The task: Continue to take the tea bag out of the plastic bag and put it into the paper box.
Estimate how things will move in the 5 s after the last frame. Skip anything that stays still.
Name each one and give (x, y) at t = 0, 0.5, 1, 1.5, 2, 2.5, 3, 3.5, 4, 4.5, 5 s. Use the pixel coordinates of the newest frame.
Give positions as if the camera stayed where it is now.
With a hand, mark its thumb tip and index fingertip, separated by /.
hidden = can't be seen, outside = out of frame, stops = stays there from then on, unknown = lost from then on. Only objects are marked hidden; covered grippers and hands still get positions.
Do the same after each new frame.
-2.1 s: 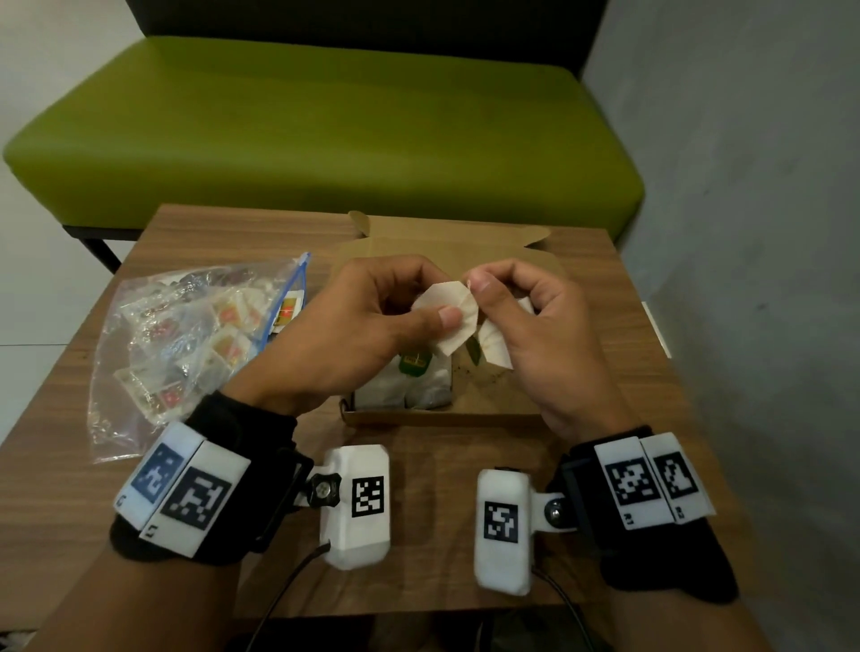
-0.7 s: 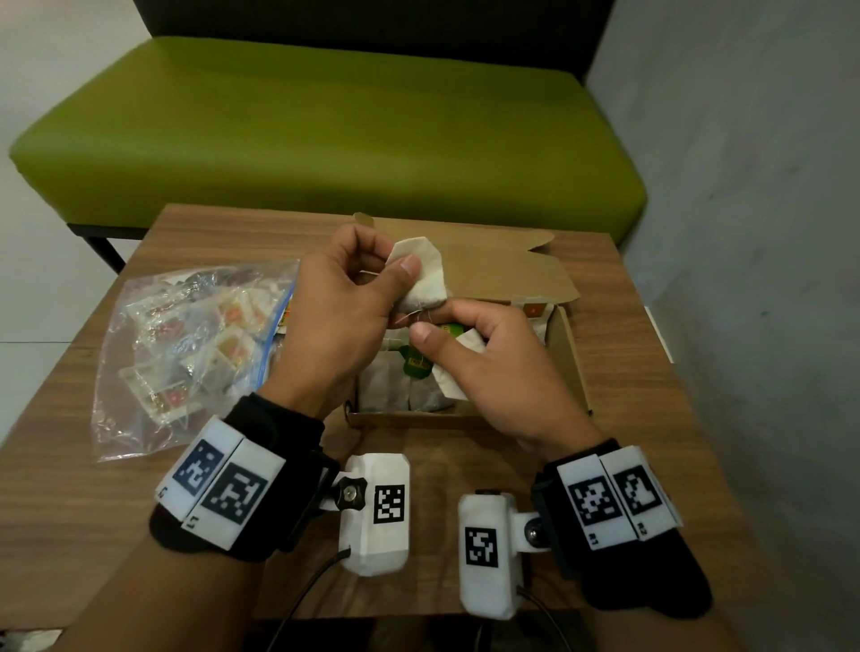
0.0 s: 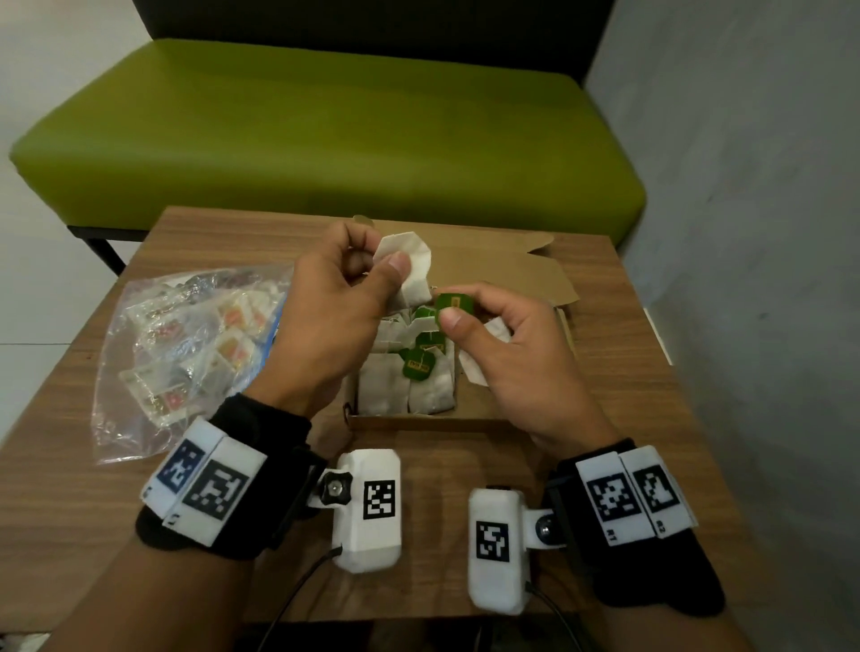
white tea bag with green tag: (406, 269) (442, 287) (452, 304) (445, 362) (428, 383) (420, 344) stops
white tea bag with green tag: (480, 354) (497, 337) (500, 334) (493, 382) (482, 379) (492, 390) (489, 334) (447, 288) (434, 286) (450, 270) (434, 252)
brown cardboard box: (460, 341) (460, 341) (460, 341) (460, 341) (460, 341) (460, 341) (455, 326) (454, 309) stops
left hand: (401, 257)/(395, 256) (442, 271)/(441, 266) (441, 272)/(451, 284) (442, 363)/(444, 341) (414, 372)/(422, 354) (406, 319)/(379, 307) (361, 325)/(348, 335) (425, 271)/(403, 302) (422, 271)/(403, 296) (435, 259)/(436, 251) (409, 220)/(430, 246)
right hand: (445, 311)/(428, 296) (461, 293)/(463, 283) (454, 298)/(471, 289) (432, 375)/(444, 367) (425, 404)/(453, 387) (434, 361)/(466, 378) (497, 341)/(483, 289) (448, 296)/(463, 274) (456, 292)/(450, 293) (464, 283)/(468, 282) (436, 290)/(421, 327)

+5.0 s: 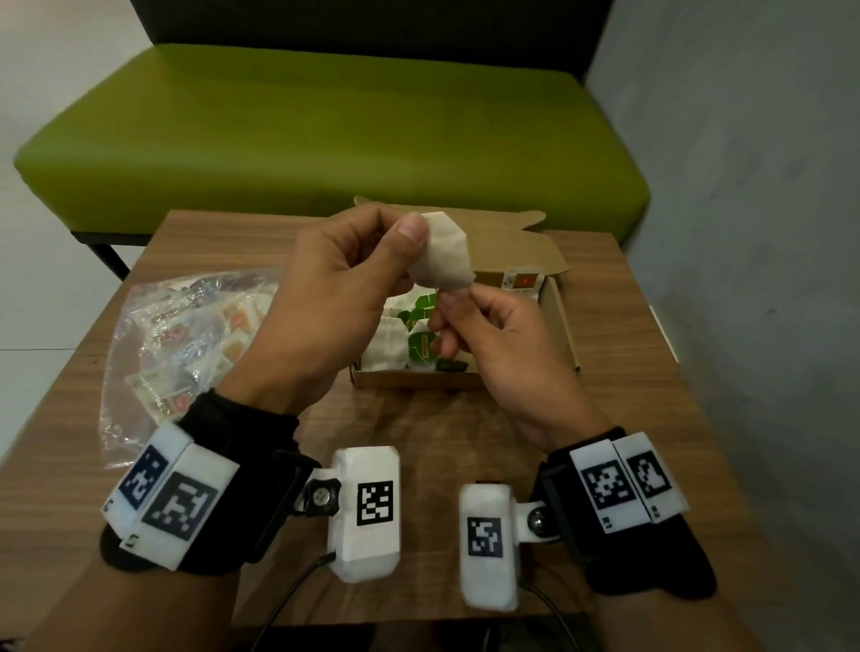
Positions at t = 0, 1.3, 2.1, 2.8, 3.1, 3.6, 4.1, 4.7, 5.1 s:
white tea bag with green tag: (439, 251) (436, 312) (391, 340) (385, 344) (381, 338) (370, 326) stops
clear plastic zip bag: (193, 351) (193, 351) (193, 351) (193, 351) (193, 351) (202, 361) (191, 383) (205, 372) (206, 366)
left hand: (414, 220)/(436, 246) (424, 266)/(437, 299) (380, 318)/(368, 335) (375, 321)/(374, 324) (373, 310)/(352, 294) (149, 316)/(120, 294) (124, 382)/(146, 378) (139, 377)/(159, 368) (135, 367)/(148, 364)
right hand: (441, 290)/(427, 328) (445, 284)/(463, 272) (407, 346)/(423, 332) (376, 368)/(378, 373) (387, 341)/(392, 350) (288, 362)/(280, 369) (217, 398)/(238, 335) (218, 344)/(233, 330) (234, 329)/(240, 329)

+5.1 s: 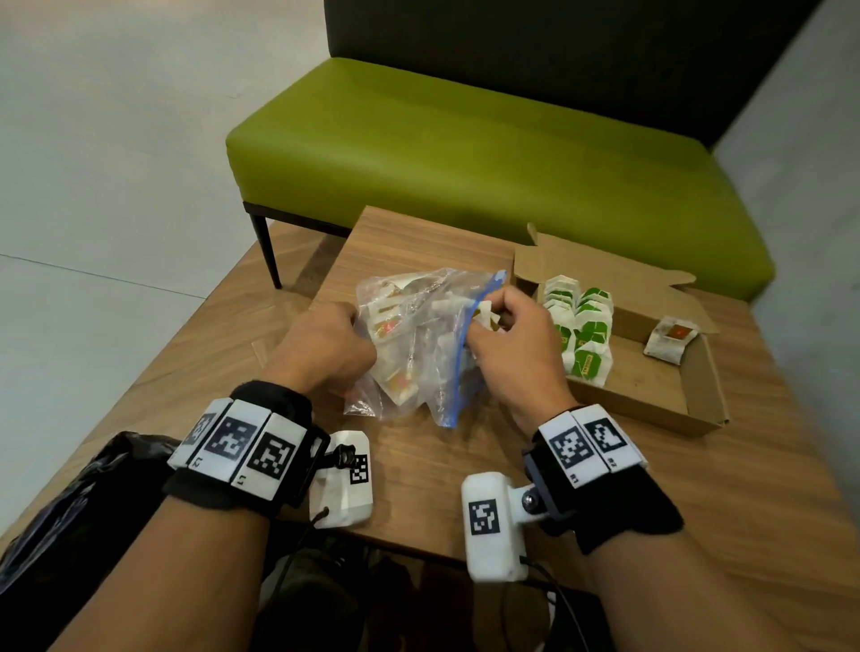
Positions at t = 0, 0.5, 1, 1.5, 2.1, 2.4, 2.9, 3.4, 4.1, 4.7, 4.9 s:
clear plastic zip bag: (419, 343) (425, 328) (410, 316) stops
bunch of orange-tagged tea bags: (489, 316) (561, 271) (636, 259) (706, 348) (747, 380) (701, 395) (722, 398) (731, 401) (725, 381) (704, 399) (709, 398)
speckled tea bag with orange tag: hidden hidden hidden (668, 329) (704, 311) (711, 288) (701, 329) (672, 334) (684, 339) (697, 304) (711, 309)
left hand: (366, 332)/(367, 331) (371, 326)/(367, 315) (602, 255)/(621, 225) (679, 328)/(687, 317) (699, 293)/(708, 302) (716, 262)/(725, 269) (726, 292)/(725, 319) (683, 304)/(685, 323) (689, 309)/(694, 327) (707, 296)/(708, 303) (717, 303)/(720, 311)
right hand: (459, 319)/(465, 320) (561, 262)/(580, 246) (653, 247)/(641, 217) (747, 295)/(705, 313) (726, 332)/(759, 337) (676, 329)/(659, 325) (703, 324)/(685, 336) (689, 336)/(679, 337) (707, 317)/(717, 316) (690, 330)/(678, 320) (691, 332)/(687, 321)

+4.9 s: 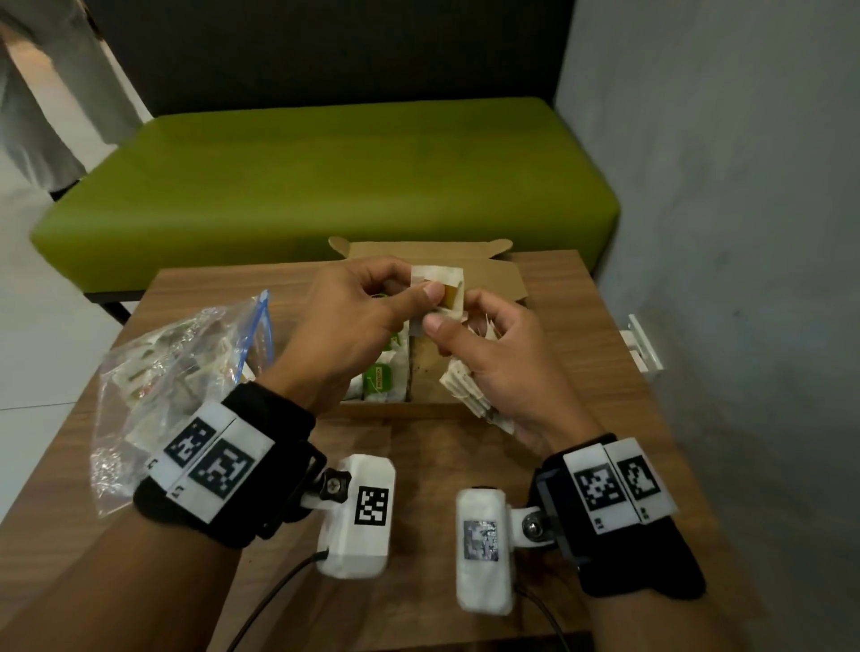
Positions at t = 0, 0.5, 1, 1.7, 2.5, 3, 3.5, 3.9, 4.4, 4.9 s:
bunch of orange-tagged tea bags: (469, 386) (538, 362) (519, 373) (509, 349) (508, 345) (487, 356) (469, 371) (466, 376) (468, 360) (467, 376)
speckled tea bag with orange tag: (438, 293) (467, 320) (481, 327) hidden hidden hidden hidden hidden hidden hidden
speckled tea bag with orange tag: hidden hidden hidden hidden (472, 267) (468, 280) (454, 260) (464, 282) (443, 272) (430, 242)
left hand: (439, 285)/(437, 294) (469, 316)/(463, 317) (472, 320)/(471, 317) (521, 328)/(532, 308) (458, 286)/(457, 255) (466, 281)/(473, 281) (442, 260)/(442, 258) (453, 249)/(461, 251) (466, 268)/(465, 260) (420, 219)/(436, 234)
right hand: (431, 322)/(427, 311) (545, 283)/(523, 307) (522, 299)/(507, 321) (551, 278)/(503, 288) (514, 281)/(481, 286) (463, 290)/(460, 289) (444, 302)/(434, 317) (435, 312)/(421, 319) (449, 281)/(443, 296) (443, 302)/(434, 342)

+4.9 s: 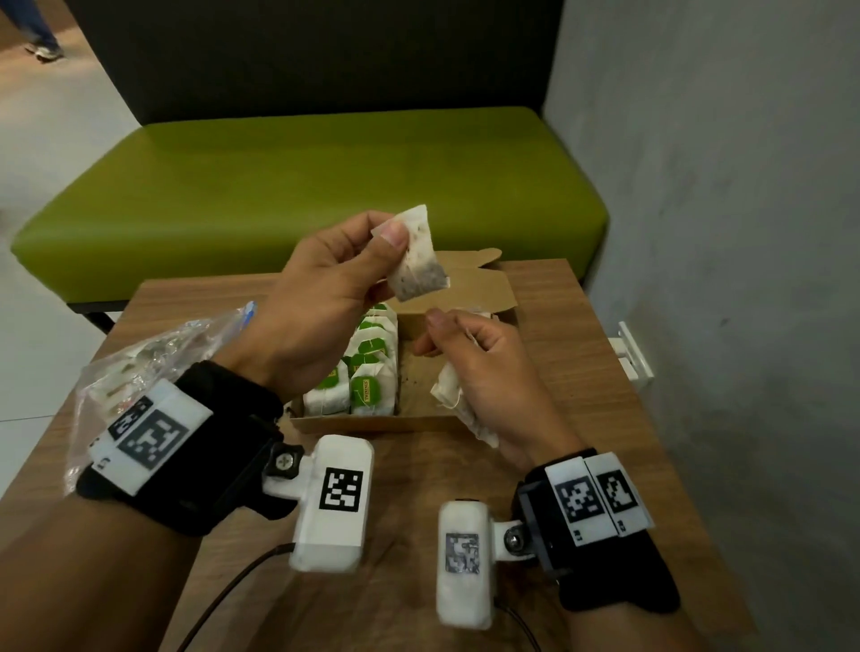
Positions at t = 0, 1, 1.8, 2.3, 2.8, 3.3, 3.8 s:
bunch of orange-tagged tea bags: (454, 390) (481, 371) (466, 367) (455, 386) (516, 364) (501, 365) (500, 376)
speckled tea bag with orange tag: (415, 254) (423, 318) (427, 314) (435, 295) (460, 337) (470, 342) (473, 366)
left hand: (404, 232)/(421, 246) (431, 283)/(436, 305) (417, 313)/(440, 304) (429, 293)/(433, 280) (452, 324)/(452, 324) (477, 320)/(460, 321) (471, 314)/(466, 312)
right hand: (430, 314)/(421, 356) (451, 303)/(451, 294) (437, 303)/(449, 306) (428, 315)/(421, 307) (556, 283)/(513, 307) (543, 288)/(495, 313) (533, 271)/(480, 296)

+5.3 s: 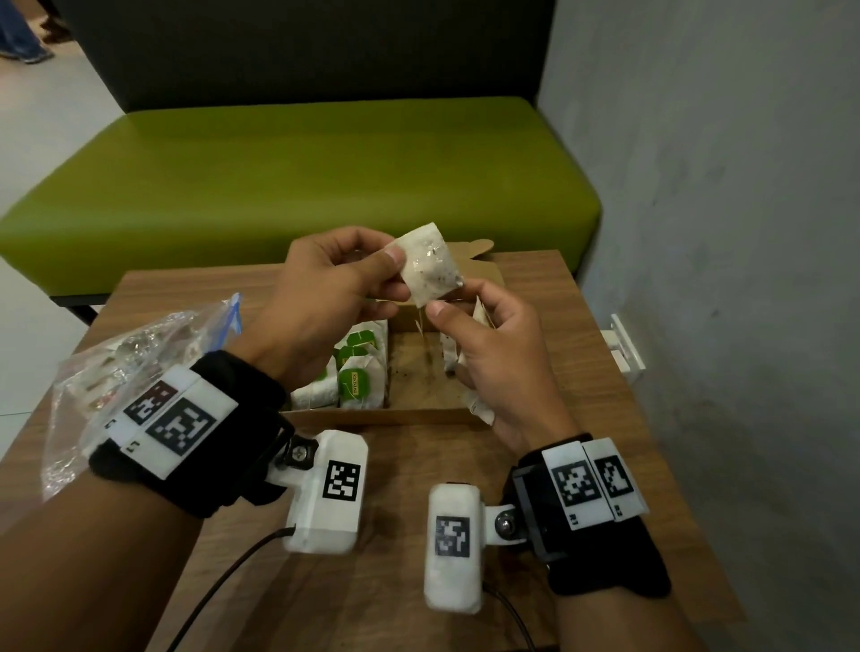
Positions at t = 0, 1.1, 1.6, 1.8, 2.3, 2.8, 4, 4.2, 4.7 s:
bunch of orange-tagged tea bags: (465, 366) (457, 356) (459, 363) (456, 363) (454, 395) (451, 393) (460, 379) (462, 372) (466, 346)
speckled tea bag with orange tag: (427, 263) (429, 267) (445, 266) (439, 274) (434, 263) (397, 231) (409, 299) (401, 296) (411, 313)
left hand: (402, 252)/(404, 259) (407, 241)/(410, 246) (423, 265)/(426, 275) (433, 241)/(433, 252) (425, 224)/(433, 239) (378, 202)/(398, 221) (437, 315)/(423, 308) (410, 292)/(409, 308) (414, 293)/(418, 319)
right hand: (427, 307)/(430, 286) (437, 282)/(435, 284) (445, 285)/(440, 289) (437, 288)/(432, 288) (418, 297)/(401, 293) (405, 306)/(393, 353) (435, 288)/(418, 304) (429, 296)/(413, 299) (415, 307)/(424, 300)

